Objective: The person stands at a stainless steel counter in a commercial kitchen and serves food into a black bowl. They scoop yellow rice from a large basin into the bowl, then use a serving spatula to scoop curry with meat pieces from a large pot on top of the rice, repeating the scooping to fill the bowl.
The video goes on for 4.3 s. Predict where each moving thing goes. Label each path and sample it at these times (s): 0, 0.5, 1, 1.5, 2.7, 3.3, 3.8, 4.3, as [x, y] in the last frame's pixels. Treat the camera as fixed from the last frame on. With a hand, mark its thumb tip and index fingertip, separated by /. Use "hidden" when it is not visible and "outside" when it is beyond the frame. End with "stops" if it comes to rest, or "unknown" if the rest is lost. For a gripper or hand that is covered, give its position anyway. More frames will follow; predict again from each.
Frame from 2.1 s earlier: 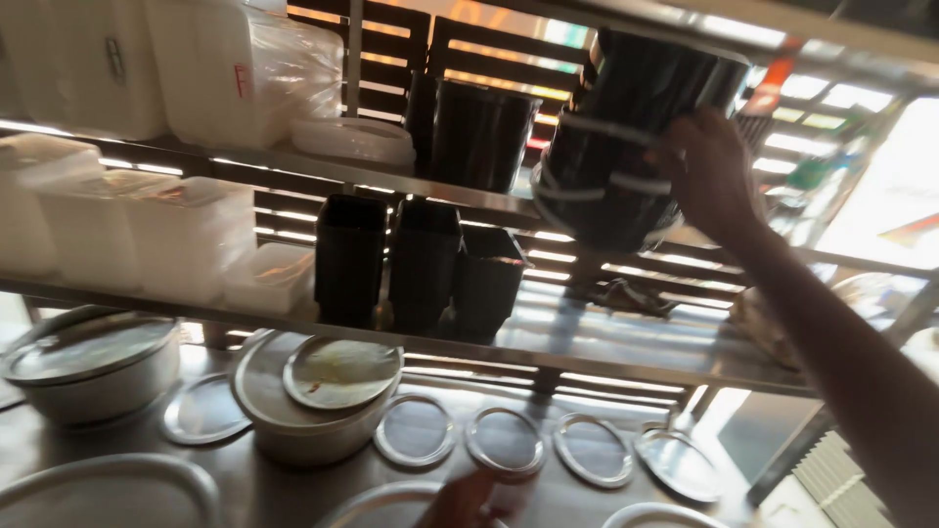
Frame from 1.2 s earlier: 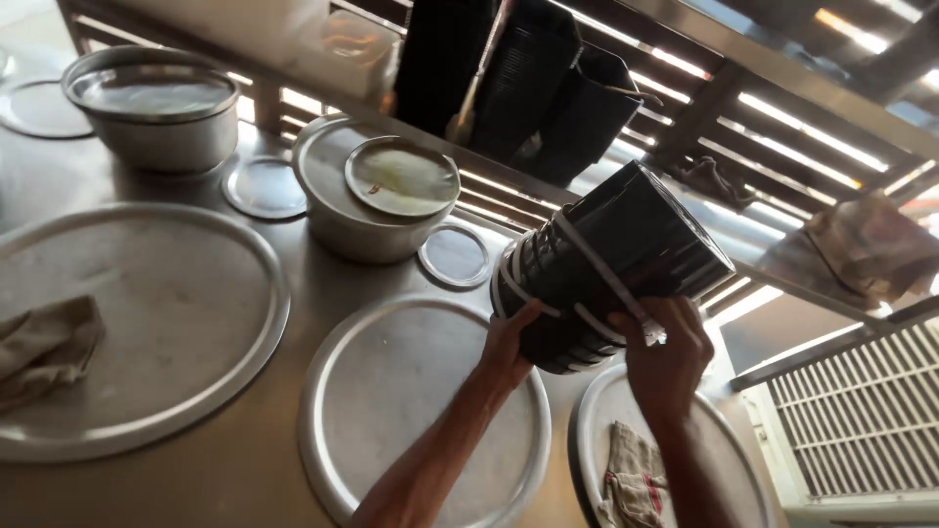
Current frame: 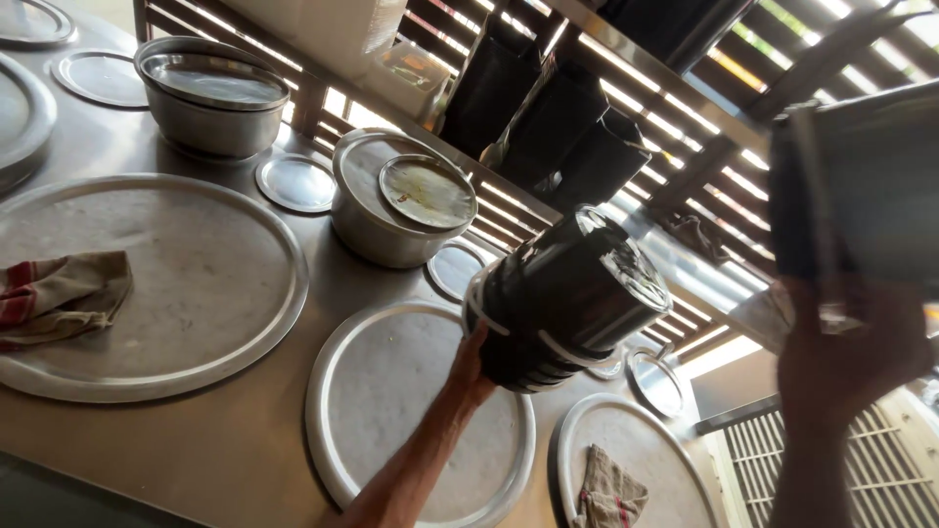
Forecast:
stack of black buckets: [565, 301] [487, 269] [565, 276] [916, 100] hidden hidden hidden hidden
black bucket-shaped bowl: [863, 198] [516, 416] [514, 412] hidden [498, 430] outside outside [255, 387]
left hand: [483, 321]/[503, 308] [403, 315]/[430, 293] [475, 292]/[504, 275] [748, 112]/[775, 136] [410, 443]/[402, 426] outside outside outside
right hand: [780, 288]/[815, 300] [563, 481]/[574, 465] unknown

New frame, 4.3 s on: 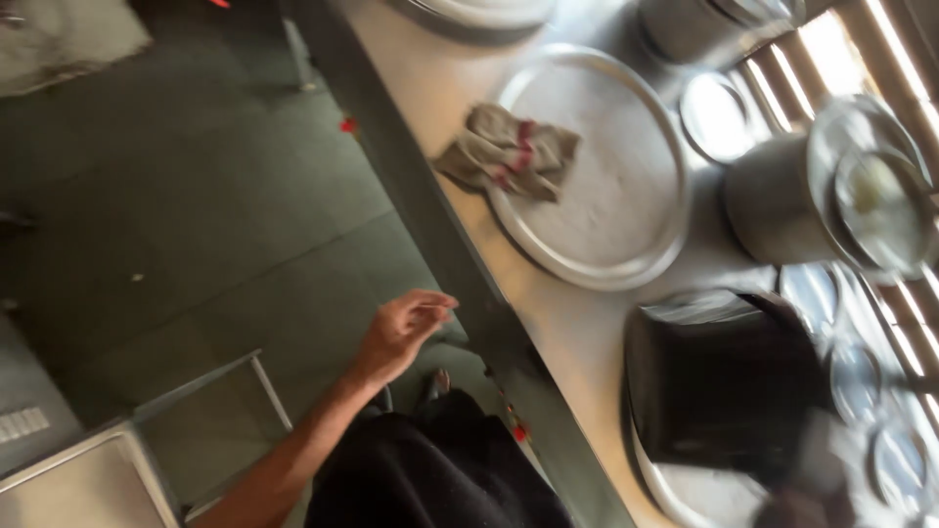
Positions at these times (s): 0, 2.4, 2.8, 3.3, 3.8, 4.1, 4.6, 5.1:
black bucket-shaped bowl: [726, 381] outside outside outside outside outside outside outside
medium metal pot lid: hidden [826, 122] [845, 196] [846, 137] [846, 137] hidden hidden hidden
metal pot of curry: hidden outside outside [698, 15] [627, 92] [599, 128] stops
left hand: [440, 315]/[448, 304] outside outside outside outside [605, 8]/outside outside outside
right hand: outside/[724, 512] [753, 173]/[760, 150] [804, 226]/[807, 221] [763, 54]/[760, 69] [681, 123]/[676, 138] [646, 165]/[639, 174] [660, 147]/[656, 171] outside

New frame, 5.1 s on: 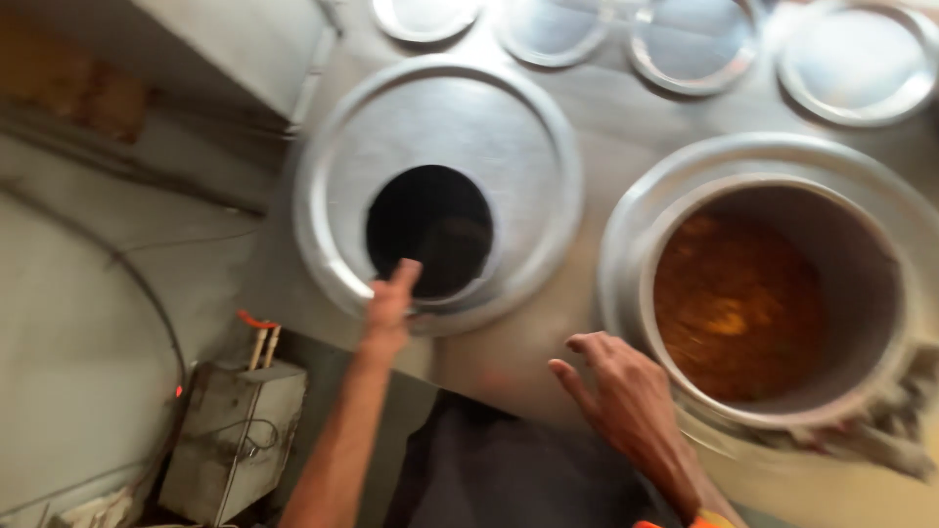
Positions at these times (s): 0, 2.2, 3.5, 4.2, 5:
black bucket-shaped bowl: [430, 235] hidden [281, 347] [319, 193] [228, 270]
metal serving spatula: hidden outside hidden [387, 204] hidden
right hand: [565, 364]/[582, 344] [428, 22]/[428, 24] [473, 231]/[482, 233] [440, 201]/[445, 206] [439, 240]/[449, 248]

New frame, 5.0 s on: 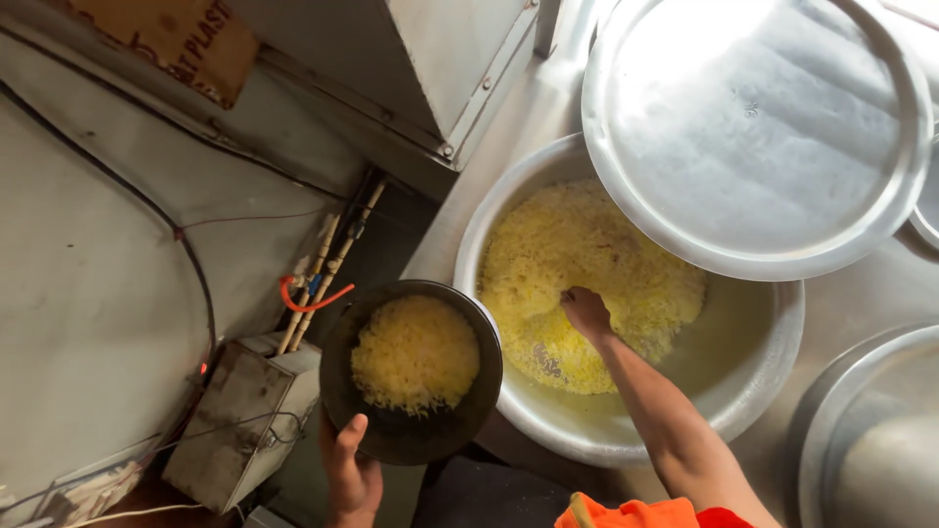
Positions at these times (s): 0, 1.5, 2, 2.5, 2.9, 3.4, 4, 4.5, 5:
black bucket-shaped bowl: [411, 373] [445, 336] [398, 365] [538, 344] [585, 339] [561, 364] [651, 417] [730, 426] [791, 461]
metal serving spatula: hidden [569, 364] [568, 293] [649, 365] [814, 392] [697, 383] [790, 450] outside outside
left hand: [360, 413]/[347, 379] [389, 379]/[391, 343] [344, 419]/[319, 389] [501, 362]/[465, 320] [529, 359]/[515, 323] [506, 385]/[495, 347] [598, 422]/[578, 370] [677, 412]/[669, 392] [747, 433]/[707, 459]
right hand: [564, 302]/[570, 310] [601, 366]/[605, 367] [575, 295]/[582, 302] [687, 411]/[697, 414] [820, 482]/[819, 483] [723, 460]/[719, 456] outside outside outside

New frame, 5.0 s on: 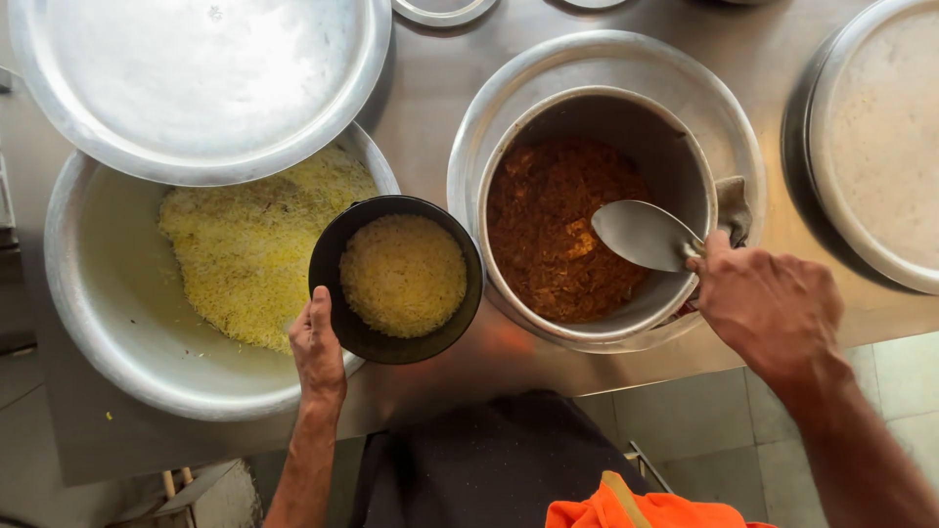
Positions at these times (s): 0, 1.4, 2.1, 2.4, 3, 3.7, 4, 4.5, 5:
metal serving spatula: [653, 239] [596, 254] [433, 280] [618, 215] [659, 214] [643, 212] [626, 218] [615, 211] [624, 210]
left hand: [317, 290]/[325, 330] [319, 284]/[342, 295] [318, 284]/[331, 271] [319, 282]/[339, 273] [317, 284]/[342, 289] [320, 288]/[333, 276] [328, 277]/[340, 272] [318, 283]/[327, 269] [315, 288]/[321, 273]
right hand: [695, 252]/[729, 274] [641, 269]/[674, 272] [476, 294]/[515, 287] [667, 248]/[708, 250] [699, 225]/[726, 233] [699, 209]/[712, 196] [691, 196]/[682, 182] [661, 195]/[654, 184] [663, 194]/[671, 190]

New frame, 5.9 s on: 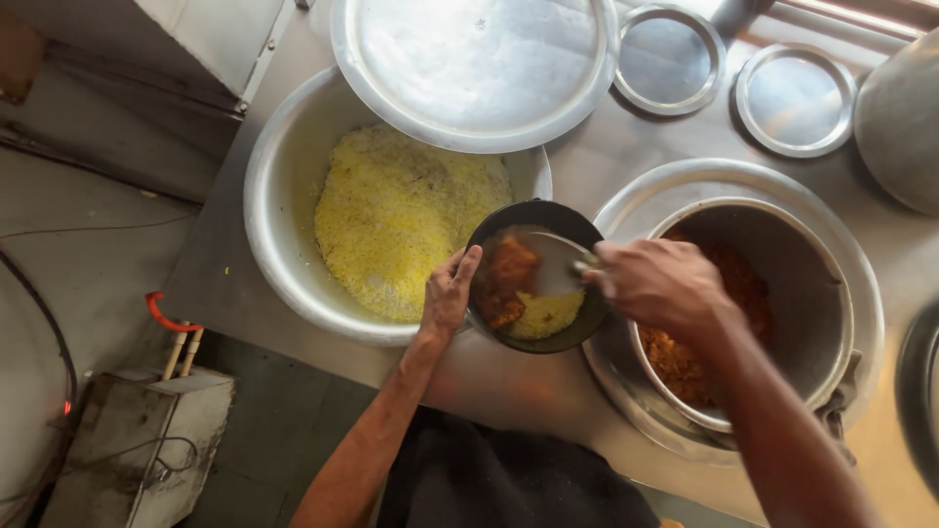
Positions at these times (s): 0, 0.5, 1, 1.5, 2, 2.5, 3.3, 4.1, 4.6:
metal serving spatula: [546, 264] [743, 280] [743, 335] [776, 348] [746, 343] [733, 354] [751, 360] [731, 360] [723, 354]
left hand: [476, 249]/[477, 246] [470, 249]/[477, 254] [466, 247]/[472, 275] [465, 246]/[464, 277] [466, 248]/[456, 281] [469, 245]/[460, 278] [467, 246]/[457, 279] stops
right hand: [602, 273]/[623, 277] [793, 309]/[812, 315] [781, 352]/[816, 369] [817, 377]/[858, 407] [789, 366]/[831, 394] [773, 380]/[814, 409] [795, 388]/[829, 425] [767, 385]/[807, 417] [766, 383]/[799, 407]

